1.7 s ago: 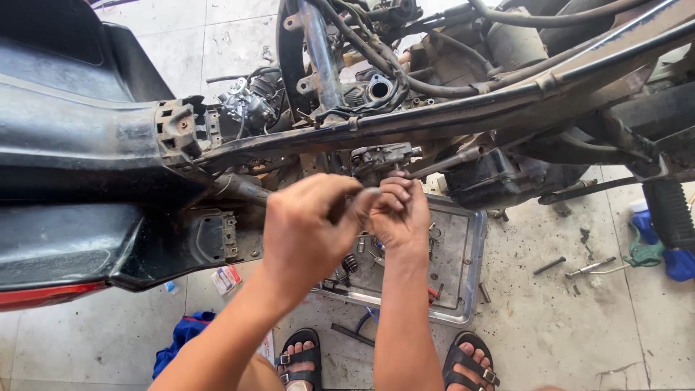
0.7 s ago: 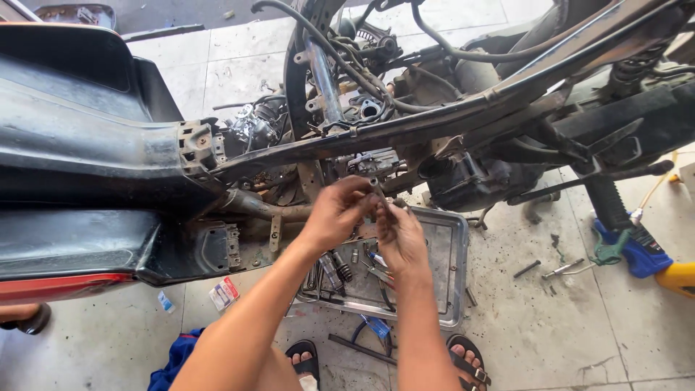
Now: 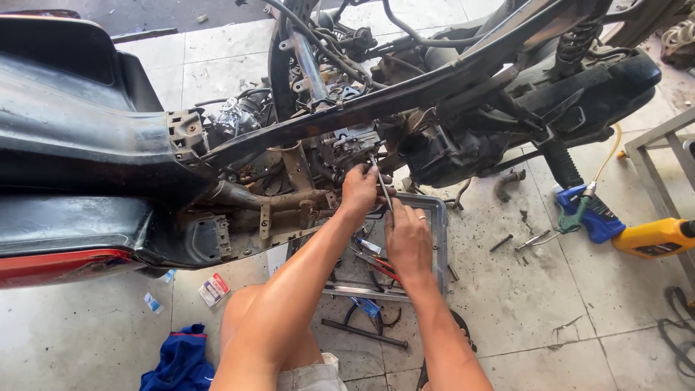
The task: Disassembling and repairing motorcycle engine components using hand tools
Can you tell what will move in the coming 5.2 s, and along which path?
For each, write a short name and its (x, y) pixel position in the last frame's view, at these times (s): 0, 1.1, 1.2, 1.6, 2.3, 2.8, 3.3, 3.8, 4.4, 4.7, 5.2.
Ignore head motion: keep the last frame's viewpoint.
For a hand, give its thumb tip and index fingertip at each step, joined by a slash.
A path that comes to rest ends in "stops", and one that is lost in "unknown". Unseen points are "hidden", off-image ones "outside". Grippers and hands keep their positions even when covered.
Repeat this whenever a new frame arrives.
right hand: (389, 213)/(393, 200) (404, 207)/(386, 208) (405, 207)/(390, 209) (391, 210)/(397, 201) (389, 218)/(391, 216) (395, 214)/(388, 220) (389, 201)/(384, 206) (390, 203)/(386, 207) (388, 206)/(389, 202) (391, 207)/(385, 199) (383, 207)/(382, 200)

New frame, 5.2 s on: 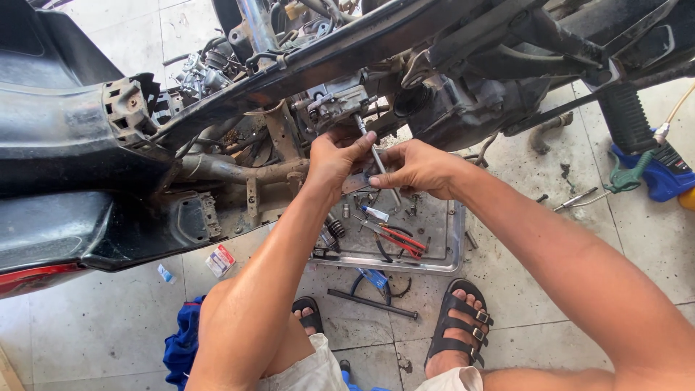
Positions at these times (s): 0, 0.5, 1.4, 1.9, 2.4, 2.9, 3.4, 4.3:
L-shaped steel socket wrench: (378, 160) (374, 167) (393, 191) (417, 199) (424, 164) (430, 139) (412, 200) (426, 202)
small greenish metal bolt: hidden hidden hidden (389, 142) (398, 152) (393, 161) hidden hidden
left hand: (367, 136)/(356, 130) (367, 134)/(355, 126) (359, 114)/(357, 122) (389, 149)/(388, 145) (388, 160)/(386, 151) (394, 173)/(390, 170) (341, 248)/(343, 248) (343, 200)/(343, 207)
right hand: (371, 183)/(373, 173) (373, 178)/(368, 177) (395, 225)/(411, 212) (424, 227)/(430, 205) (402, 173)/(404, 182) (406, 162)/(409, 159) (417, 213)/(423, 206) (430, 215)/(438, 208)

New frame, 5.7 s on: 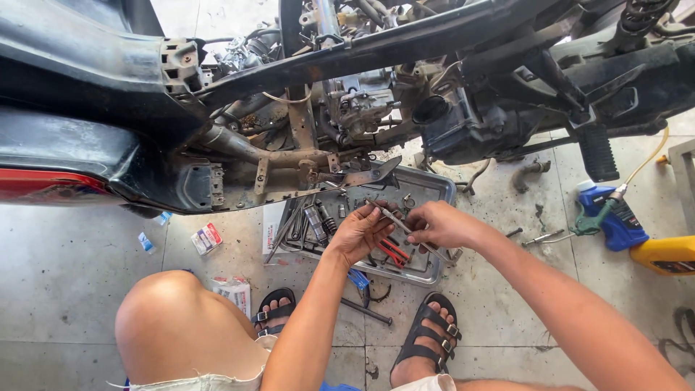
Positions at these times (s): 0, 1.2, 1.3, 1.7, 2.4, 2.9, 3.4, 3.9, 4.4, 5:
L-shaped steel socket wrench: (408, 230) (392, 167) (392, 162) (392, 161) (397, 154) (395, 151) (395, 150) (403, 151) stops
small steel bolt: (371, 204) (382, 122) (382, 117) (382, 115) (383, 109) (382, 107) (378, 102) (386, 106) stops
left hand: (378, 209)/(384, 200) (377, 123)/(380, 127) (379, 124)/(384, 125) (386, 132)/(385, 128) (393, 137)/(393, 126) (401, 132)/(393, 122) (396, 132)/(388, 119) stops
right hand: (414, 238)/(412, 236) (389, 156)/(385, 157) (388, 151)/(387, 152) (388, 148)/(381, 154) (417, 181)/(405, 182) (375, 178)/(399, 164) (379, 165)/(400, 162) (415, 179)/(405, 178) (395, 171)/(403, 168) (416, 169)/(413, 170)

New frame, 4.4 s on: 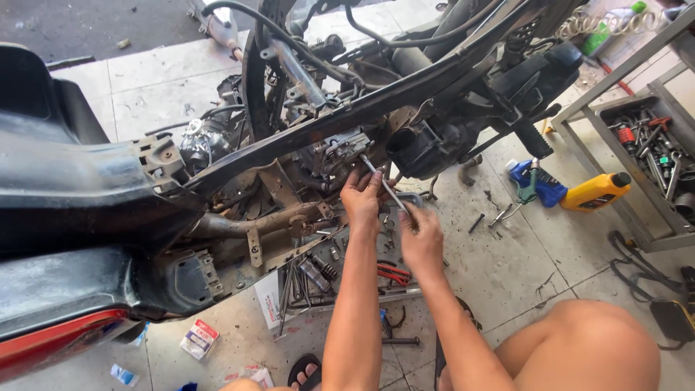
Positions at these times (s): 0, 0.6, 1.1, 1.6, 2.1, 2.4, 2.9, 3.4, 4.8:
right hand: (401, 209)/(401, 203) (414, 201)/(406, 203) (419, 205)/(412, 199) (407, 205)/(398, 201) (408, 213)/(401, 214) (384, 223)/(392, 200) (410, 215)/(414, 206) (418, 210)/(409, 210) (373, 224)/(400, 197)

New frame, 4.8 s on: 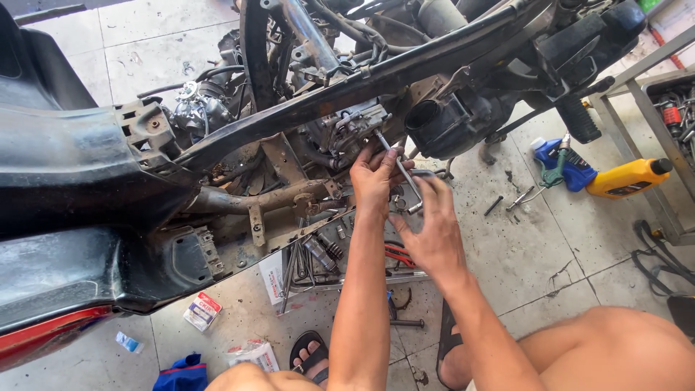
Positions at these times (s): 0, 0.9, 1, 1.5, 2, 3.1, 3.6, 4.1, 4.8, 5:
L-shaped steel socket wrench: (401, 171) (406, 191) (397, 174) (354, 174) (350, 167) (364, 161) (366, 155) (367, 177) (347, 174) (344, 177)
left hand: (391, 152)/(376, 140) (397, 167)/(370, 154) (377, 163)/(359, 158) (341, 189)/(335, 189) (328, 177)/(322, 181) (343, 174)/(340, 181) (352, 158)/(347, 171) (348, 181)/(340, 191) (330, 184)/(323, 190) (331, 190)/(322, 199)
right hand: (388, 206)/(420, 175) (419, 194)/(419, 189) (420, 168)/(417, 173) (379, 141)/(367, 150) (379, 142)/(367, 151) (390, 134)/(376, 145) (393, 131)/(379, 142) (393, 158)/(377, 170) (372, 154)/(358, 162) (373, 150)/(363, 163)

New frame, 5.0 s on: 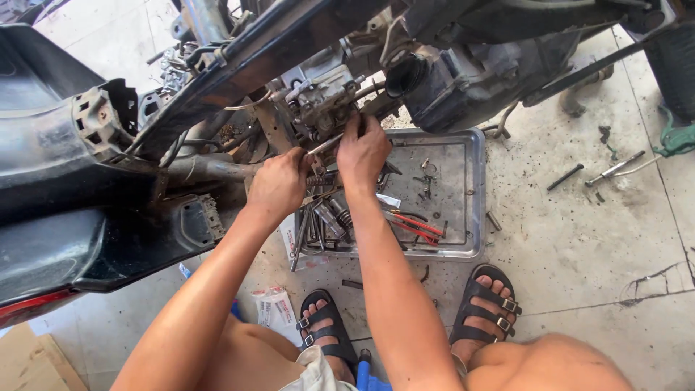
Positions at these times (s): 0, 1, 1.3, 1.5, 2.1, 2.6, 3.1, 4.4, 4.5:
L-shaped steel socket wrench: (325, 144) (325, 125) (323, 134) (317, 145) (329, 146) (326, 143) (324, 162) (313, 153) (314, 153)
left hand: (306, 161)/(304, 168) (320, 118)/(295, 132) (298, 143)/(279, 150) (292, 158)/(284, 163) (304, 159)/(300, 170) (311, 158)/(294, 161) (301, 178)/(300, 182) (299, 162)/(288, 163) (300, 161)/(288, 162)
right hand: (360, 110)/(351, 125) (360, 113)/(349, 123) (356, 114)/(346, 129) (346, 116)/(334, 136) (357, 117)/(342, 132) (364, 115)/(352, 129) (346, 139)/(336, 150) (346, 133)/(335, 143) (346, 133)/(333, 143)

